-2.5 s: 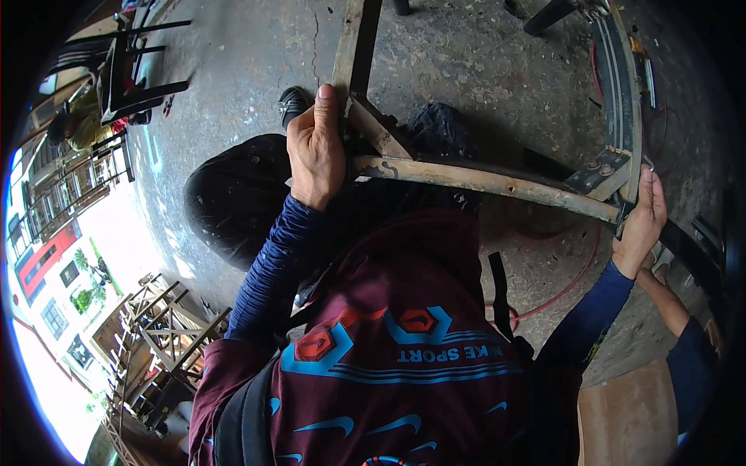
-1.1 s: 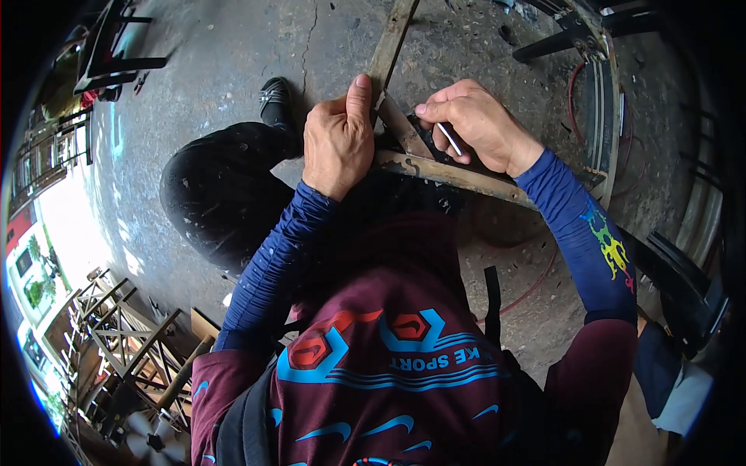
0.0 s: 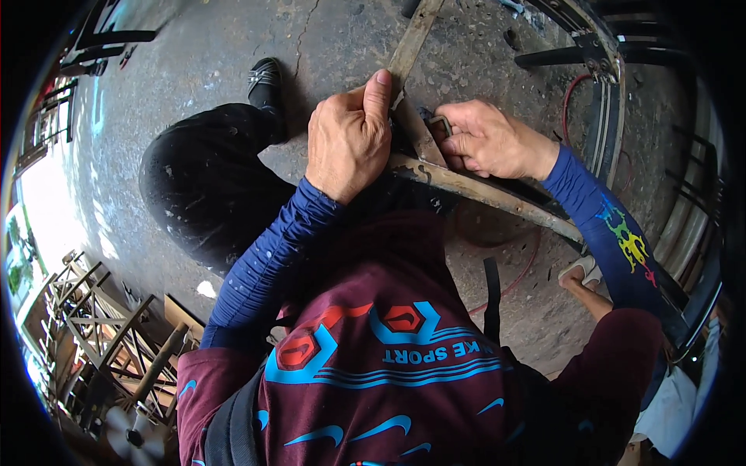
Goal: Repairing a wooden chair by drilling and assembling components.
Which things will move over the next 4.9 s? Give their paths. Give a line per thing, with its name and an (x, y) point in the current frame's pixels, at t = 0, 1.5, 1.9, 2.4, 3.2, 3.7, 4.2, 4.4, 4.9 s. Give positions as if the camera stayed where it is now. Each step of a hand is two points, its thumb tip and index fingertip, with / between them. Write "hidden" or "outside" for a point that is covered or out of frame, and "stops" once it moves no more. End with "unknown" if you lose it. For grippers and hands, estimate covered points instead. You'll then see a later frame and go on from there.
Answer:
metal hex key: (443, 125) (431, 115) (455, 140) hidden hidden hidden (442, 112) (461, 147) (425, 110)
left hand: (384, 75)/(381, 112) (386, 74)/(378, 119) (379, 64)/(365, 109) (380, 60)/(363, 104) (378, 63)/(361, 112) (372, 62)/(355, 114) (374, 64)/(356, 111) stops
right hand: (444, 148)/(436, 148) (418, 87)/(421, 102) (454, 167)/(460, 154) (440, 95)/(427, 90) (411, 91)/(411, 85) (454, 125)/(464, 146) (437, 118)/(436, 117) (476, 134)/(463, 135) (433, 116)/(425, 103)

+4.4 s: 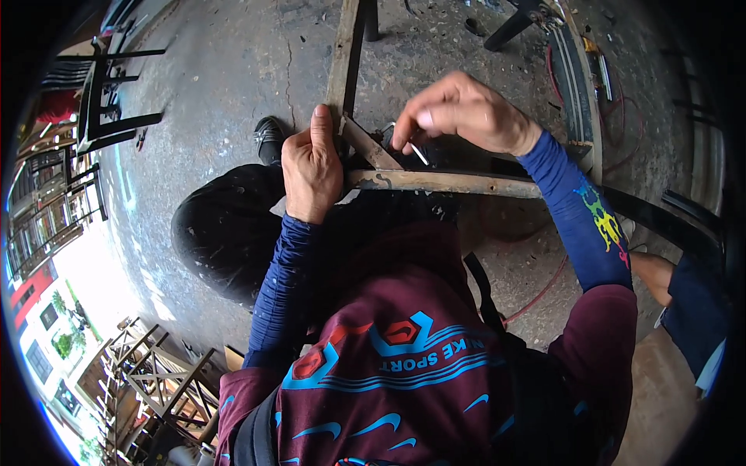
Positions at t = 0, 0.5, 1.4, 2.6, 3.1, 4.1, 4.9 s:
wooden chair frame: (464, 93) (466, 94) (464, 97) (468, 53) (482, 59) stops
metal hex key: (417, 151) (390, 128) (418, 153) (432, 152) (417, 137) (387, 110) hidden
left hand: (325, 106)/(332, 150) (323, 104)/(332, 146) (323, 106)/(331, 150) (337, 112)/(346, 147) (339, 106)/(346, 138) (398, 142)/(398, 130) (391, 122)/(393, 102)
right hand: (427, 134)/(415, 139) (398, 131)/(388, 122) (394, 134)/(422, 151) (398, 123)/(426, 147) (402, 123)/(407, 135) (399, 122)/(419, 119) (389, 119)/(397, 107)

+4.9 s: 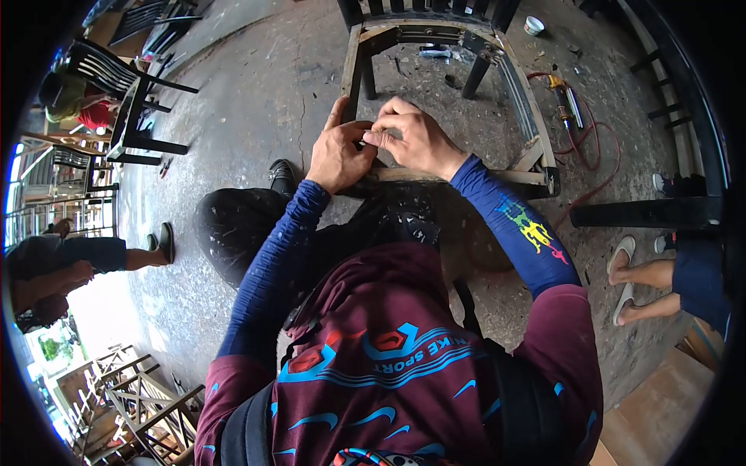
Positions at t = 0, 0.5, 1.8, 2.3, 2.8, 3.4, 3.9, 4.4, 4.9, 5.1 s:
wooden chair frame: (441, 93) (439, 104) (446, 115) (450, 89) (446, 85) (441, 97) (424, 115) (413, 151) (402, 115) (416, 109)
metal hex key: hidden hidden (453, 149) hidden hidden hidden (407, 166) (370, 202) (376, 197) (367, 199)
left hand: (376, 142)/(378, 129) (386, 186)/(390, 142) (375, 199)/(346, 141) (383, 195)/(352, 151) (378, 176)/(365, 161) (378, 183)/(361, 167) (340, 185)/(325, 169) (320, 216)/(303, 189) (277, 163)/(303, 164) (290, 165)/(303, 170)
right hand: (370, 132)/(379, 128) (369, 129)/(379, 136) (449, 149)/(455, 149) (454, 146)/(457, 146) (443, 134)/(447, 136) (445, 140)/(449, 141) (397, 159)/(402, 160) (371, 218)/(372, 207) (379, 210)/(379, 200) (369, 214)/(372, 204)

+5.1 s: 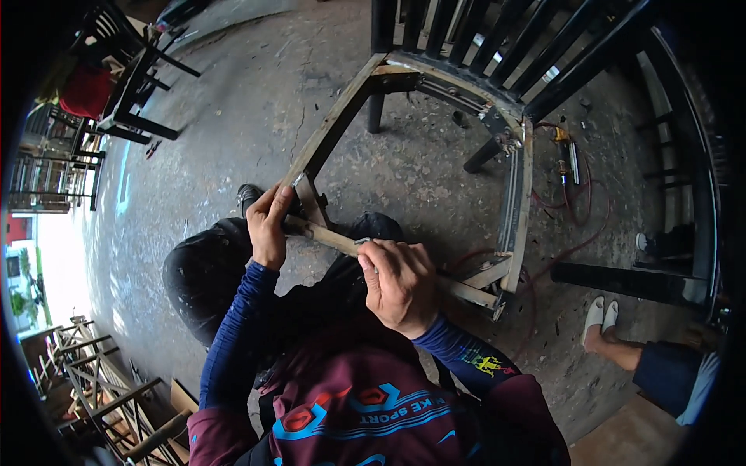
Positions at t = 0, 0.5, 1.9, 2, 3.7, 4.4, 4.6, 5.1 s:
wooden chair frame: (431, 151) (436, 148) (456, 111) (453, 115) (433, 152) (432, 152) (465, 154) (512, 128)
left hand: (283, 185)/(295, 190) (276, 183)/(288, 183) (328, 119)/(334, 123) (330, 123)/(336, 126) (338, 248)/(324, 223) (325, 166)/(329, 171) (383, 147)/(372, 141) (433, 109)/(423, 110)
right hand: (362, 259)/(367, 250) (348, 261)/(354, 248) (526, 228)/(521, 212) (527, 229)/(523, 215) (541, 223)/(533, 208) (542, 200)/(535, 186) (553, 210)/(550, 200) (598, 191)/(596, 186)

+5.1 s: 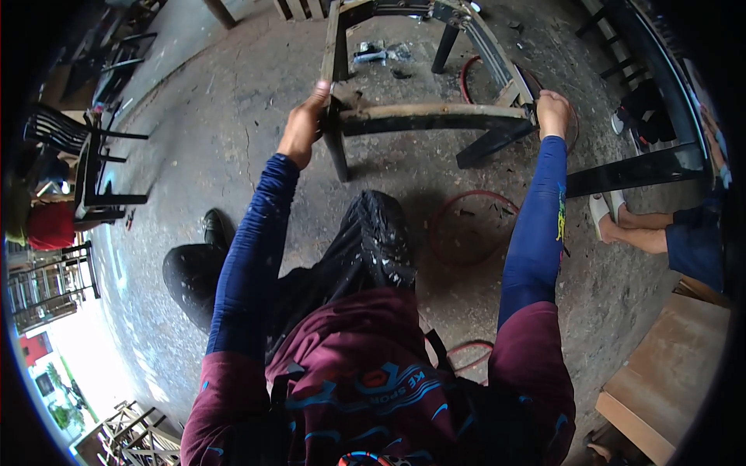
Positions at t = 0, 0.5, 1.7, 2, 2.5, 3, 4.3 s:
wooden chair frame: (420, 68) (408, 69) (392, 81) (393, 80) (389, 77) (369, 91) (367, 122)
left hand: (329, 84)/(329, 90) (329, 69)/(328, 69) (317, 73)/(314, 85) (316, 71)/(310, 82) (319, 67)/(316, 72) (278, 130)/(292, 141) (278, 151)/(294, 159)
right hand: (539, 93)/(536, 90) (509, 81)/(512, 79) (507, 64)/(507, 68) (507, 65)/(507, 67) (505, 68)/(506, 69) (499, 104)/(503, 110) (317, 162)/(326, 175)

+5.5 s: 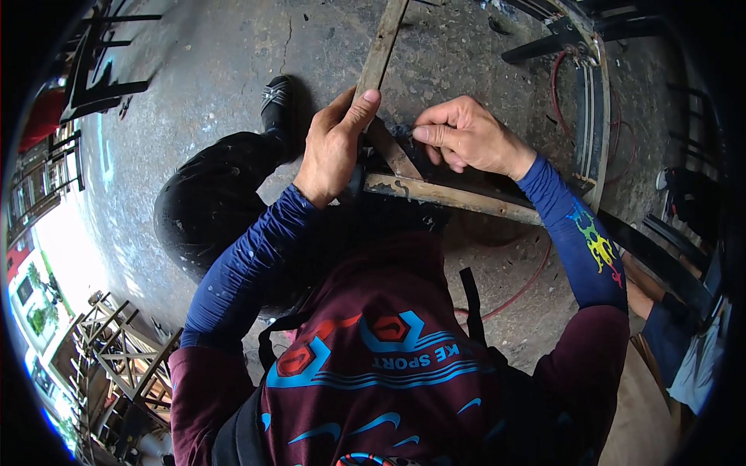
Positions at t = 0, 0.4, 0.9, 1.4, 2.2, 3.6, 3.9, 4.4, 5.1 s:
wooden chair frame: (490, 103) (493, 106) (494, 109) (493, 106) (494, 95) (478, 106) (468, 109) (474, 107) (491, 105)
metal hex key: hidden (426, 131) (443, 159) (450, 110) (443, 122) (404, 154) (407, 154) (412, 155) (405, 121)
left hand: (376, 91)/(375, 94) (376, 90)/(376, 93) (373, 90)/(376, 95) (369, 82)/(378, 96) (380, 71)/(386, 96) (385, 118)/(368, 120) (359, 119)/(362, 128) (346, 100)/(366, 110) (355, 88)/(370, 122)
right hand: (417, 134)/(418, 143) (416, 138)/(416, 142) (418, 131)/(425, 150) (415, 126)/(419, 135) (411, 130)/(410, 129) (427, 153)/(412, 154) (423, 157)/(419, 155) (430, 172)/(412, 163) (416, 122)/(398, 112)

